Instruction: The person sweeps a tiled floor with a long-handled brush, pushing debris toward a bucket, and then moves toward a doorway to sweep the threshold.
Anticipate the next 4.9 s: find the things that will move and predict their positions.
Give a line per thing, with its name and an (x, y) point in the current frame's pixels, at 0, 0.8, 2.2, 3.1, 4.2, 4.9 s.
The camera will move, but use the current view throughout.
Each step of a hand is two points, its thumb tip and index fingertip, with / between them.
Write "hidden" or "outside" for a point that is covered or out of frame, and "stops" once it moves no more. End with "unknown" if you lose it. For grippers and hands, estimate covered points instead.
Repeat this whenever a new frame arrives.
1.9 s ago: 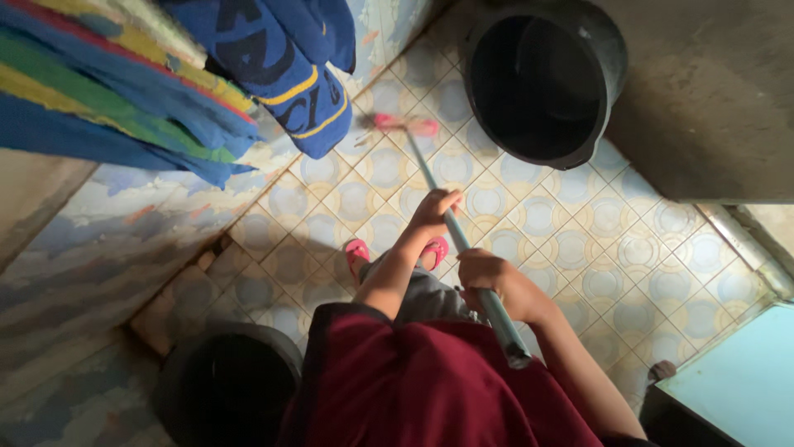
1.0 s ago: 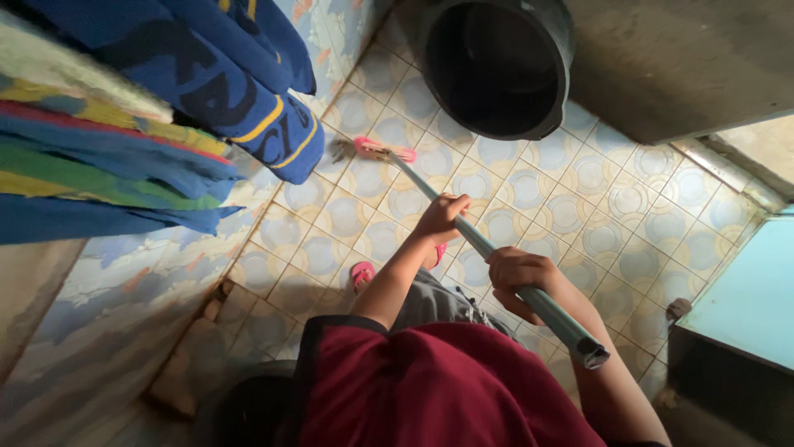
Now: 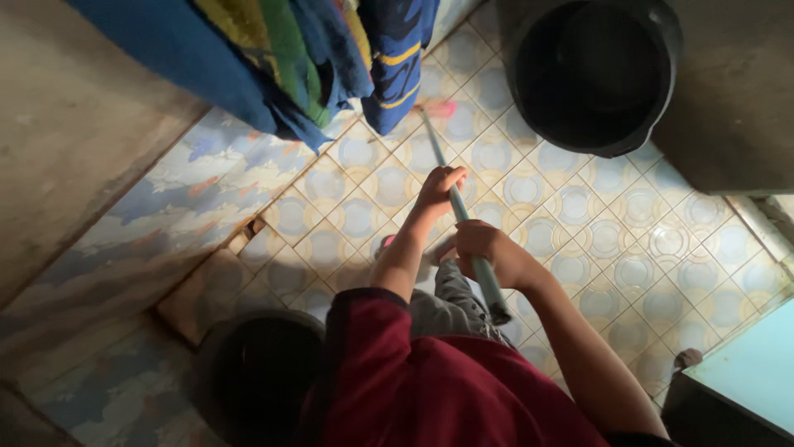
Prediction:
long-handled pink floor brush: (458, 206) (443, 223) (441, 227) (448, 232) (465, 249) (482, 258)
left hand: (460, 183)/(463, 178) (444, 201)/(447, 196) (440, 203)/(443, 196) (454, 212)/(453, 205) (471, 228)/(467, 224) (480, 244)/(487, 232)
right hand: (463, 267)/(472, 265) (459, 284)/(468, 283) (464, 302)/(488, 304) (456, 304)/(466, 302) (484, 329)/(501, 335) (495, 328)/(500, 331)

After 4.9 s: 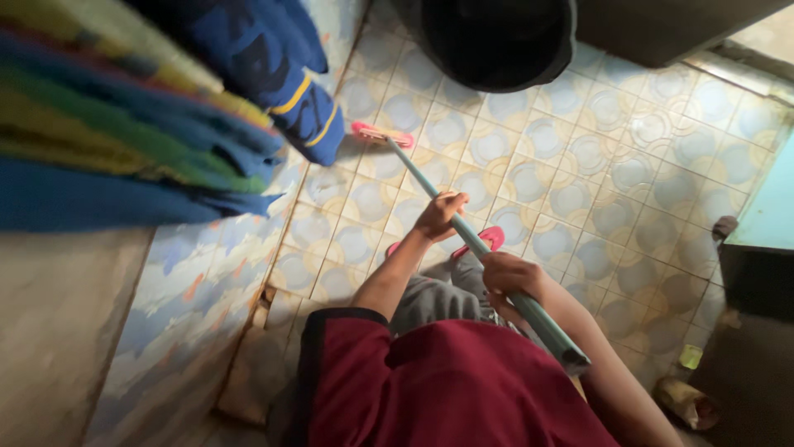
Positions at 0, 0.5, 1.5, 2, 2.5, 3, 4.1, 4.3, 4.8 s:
long-handled pink floor brush: (465, 231) (497, 214) (535, 189) (515, 208) (503, 218) (484, 215) (480, 247) (482, 239) (460, 262)
left hand: (465, 215)/(467, 202) (498, 193)/(502, 190) (519, 170)/(520, 165) (488, 187)/(490, 183) (480, 192)/(482, 187) (472, 190)/(472, 175) (454, 216)/(456, 211) (465, 205)/(465, 199) (441, 229)/(439, 224)
right hand: (493, 298)/(499, 299) (499, 272)/(509, 268) (575, 247)/(586, 244) (578, 262)/(593, 261) (559, 278)/(571, 272) (523, 278)/(528, 271) (544, 304)/(550, 301) (536, 313)/(538, 307) (517, 327)/(528, 321)

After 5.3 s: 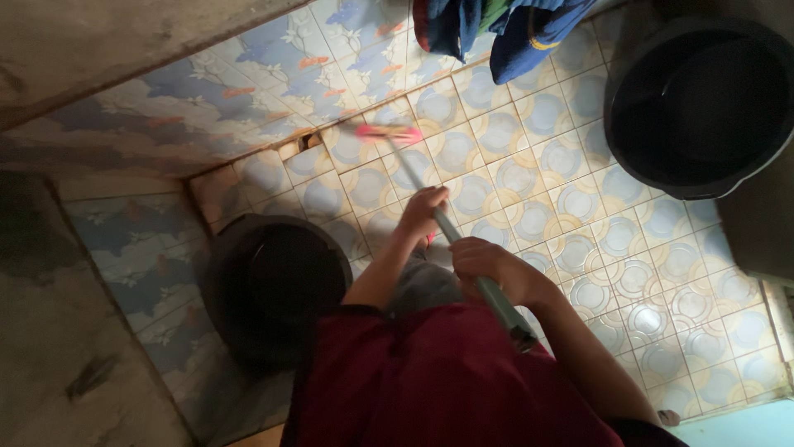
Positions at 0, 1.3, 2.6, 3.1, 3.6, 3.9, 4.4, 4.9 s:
long-handled pink floor brush: (447, 226) (484, 220) (538, 271) (560, 290) (559, 285) (594, 296) (620, 314) (631, 316)
left hand: (443, 204)/(445, 199) (484, 199)/(490, 191) (537, 257)/(545, 251) (549, 273)/(561, 270) (544, 269)/(549, 264) (583, 283)/(596, 284) (606, 296)/(617, 297) (604, 295)/(617, 294)
right hand: (461, 289)/(475, 284) (486, 283)/(494, 279) (528, 330)/(540, 332) (564, 350)/(576, 352) (582, 350)/(601, 361) (583, 337)/(599, 341) (617, 361)/(634, 365) (657, 371)/(674, 381)

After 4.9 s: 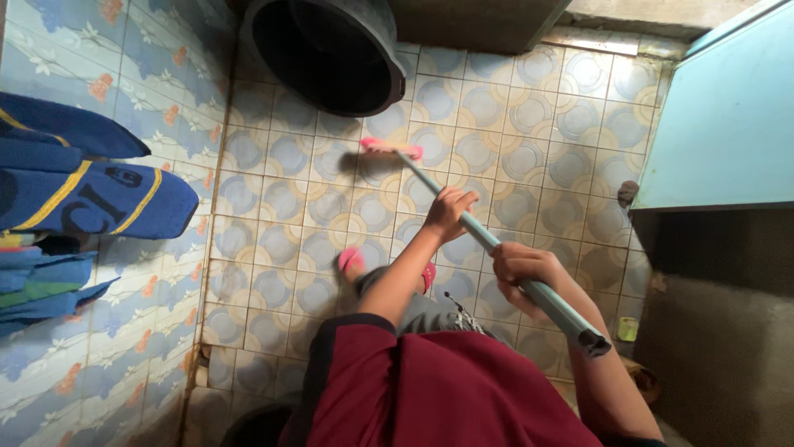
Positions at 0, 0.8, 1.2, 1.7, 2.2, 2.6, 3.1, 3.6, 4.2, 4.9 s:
long-handled pink floor brush: (478, 230) (547, 216) (551, 212) (567, 196) (560, 183) (523, 168) (510, 174) (541, 181) (543, 187) (564, 197)
left hand: (469, 210)/(473, 201) (547, 201)/(554, 195) (546, 194)/(549, 190) (567, 186)/(569, 182) (551, 166)/(564, 158) (507, 149)/(514, 143) (496, 155)/(505, 147) (527, 164)/(534, 158) (534, 173)/(541, 169) (548, 181)/(562, 174)
right hand: (501, 285)/(514, 284) (543, 275)/(551, 270) (566, 266)/(581, 264) (565, 244)/(573, 238) (565, 242)/(581, 235) (549, 234)/(558, 225) (542, 236)/(553, 229) (568, 241)/(584, 236) (555, 244)/(572, 242) (581, 250)/(598, 251)

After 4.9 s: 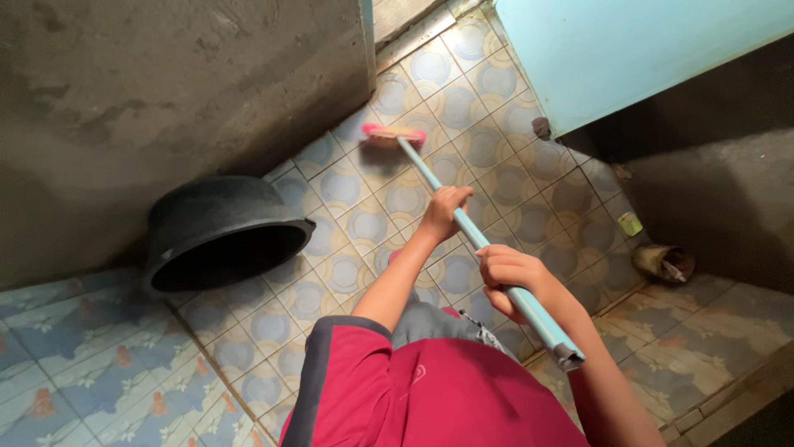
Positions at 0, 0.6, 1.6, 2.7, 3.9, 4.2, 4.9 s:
long-handled pink floor brush: (469, 228) (470, 224) (440, 223) (478, 234) (407, 240) (406, 255) (423, 238)
left hand: (463, 204)/(469, 193) (464, 203)/(467, 195) (448, 199)/(437, 204) (481, 209)/(480, 206) (399, 208)/(400, 200) (399, 220)/(400, 213) (423, 206)/(424, 197)
right hand: (489, 291)/(498, 289) (492, 283)/(503, 281) (447, 291)/(454, 285) (484, 299)/(493, 293) (431, 306)/(434, 298) (431, 321)/(434, 313) (435, 307)/(442, 299)

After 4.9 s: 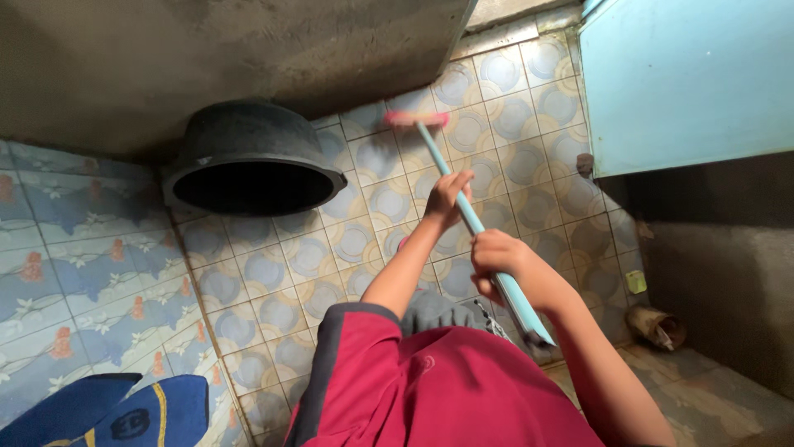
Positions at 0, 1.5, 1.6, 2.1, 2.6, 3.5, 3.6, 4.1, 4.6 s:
long-handled pink floor brush: (469, 214) (545, 261) (547, 265) (507, 264) (488, 262) (429, 327) (431, 340) (429, 339) (418, 351)
left hand: (466, 186)/(471, 176) (537, 228)/(539, 225) (540, 235)/(540, 233) (494, 229)/(494, 228) (478, 224)/(479, 221) (428, 284)/(429, 283) (427, 293)/(427, 292) (442, 291)/(442, 289) (430, 300)/(427, 300)
right hand: (479, 280)/(491, 273) (559, 342)/(570, 333) (561, 343)/(573, 336) (534, 339)/(543, 334) (513, 337)/(519, 331) (453, 412)/(456, 409) (459, 427)/(462, 422) (421, 434)/(425, 430) outside/(419, 446)

